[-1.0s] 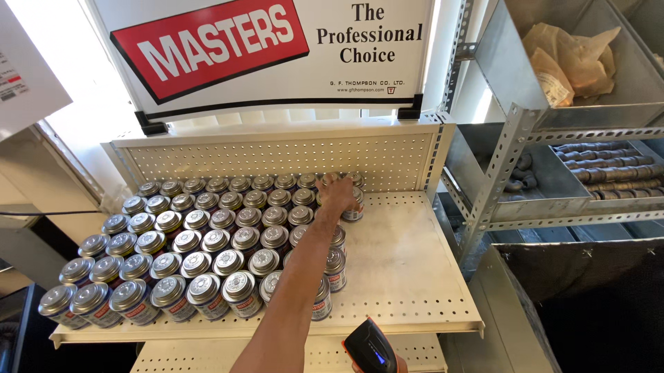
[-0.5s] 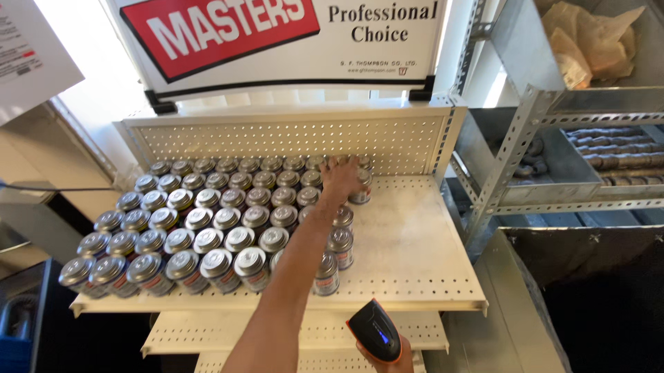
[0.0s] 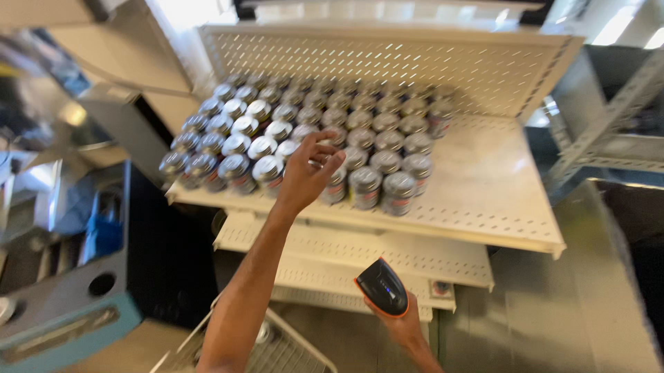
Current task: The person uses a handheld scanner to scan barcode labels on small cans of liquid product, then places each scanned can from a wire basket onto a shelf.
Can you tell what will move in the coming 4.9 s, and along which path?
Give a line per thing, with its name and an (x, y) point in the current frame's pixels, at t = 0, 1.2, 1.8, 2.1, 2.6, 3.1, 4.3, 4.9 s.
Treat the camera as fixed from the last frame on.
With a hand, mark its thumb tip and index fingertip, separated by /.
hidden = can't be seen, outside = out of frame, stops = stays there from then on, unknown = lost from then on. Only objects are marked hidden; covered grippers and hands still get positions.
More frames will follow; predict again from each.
black and orange barcode scanner: (383, 289) outside outside (280, 357) (294, 327) (296, 325) (290, 328) (292, 319)
small metal can with silver lid: (264, 333) (264, 333) (248, 340) (244, 318) (237, 290) stops
left hand: (341, 155)/(336, 136) (260, 346)/(259, 319) (258, 341)/(245, 332) (249, 325)/(236, 306) (219, 284)/(240, 255) (242, 287)/(239, 256) (247, 289)/(242, 266) (243, 282)/(242, 265)
right hand: (364, 302)/(373, 288) outside outside/(287, 371) outside/(270, 350) (307, 358)/(292, 314) (312, 352)/(290, 313) (307, 352)/(294, 330) (314, 345)/(293, 318)

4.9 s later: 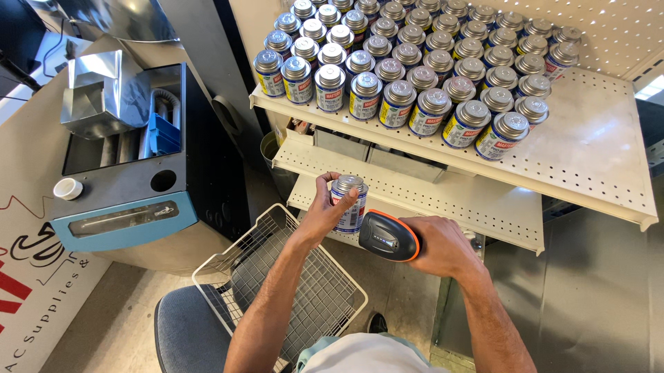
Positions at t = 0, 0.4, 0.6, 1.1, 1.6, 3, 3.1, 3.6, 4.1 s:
black and orange barcode scanner: (389, 236) (402, 238) (425, 239) (505, 236) (552, 229) (542, 206) (538, 205) (566, 175) (557, 133)
small metal can with silver lid: (348, 203) (358, 203) (383, 199) (513, 168) (618, 117) (561, 87) (565, 84) (557, 85) (557, 85)
left hand: (359, 191)/(341, 179) (379, 202)/(356, 175) (404, 200)/(390, 175) (545, 174)/(521, 141) (646, 134)/(625, 91) (573, 96)/(576, 58) (579, 89)/(581, 55) (551, 108)/(549, 92) (442, 204)/(440, 195)
right hand: (410, 261)/(390, 235) (410, 264)/(400, 227) (426, 263)/(422, 227) (494, 248)/(497, 227) (534, 239)/(546, 237) (526, 215)/(535, 214) (523, 214)/(538, 219) (546, 192)/(557, 169) (538, 149)/(554, 147)

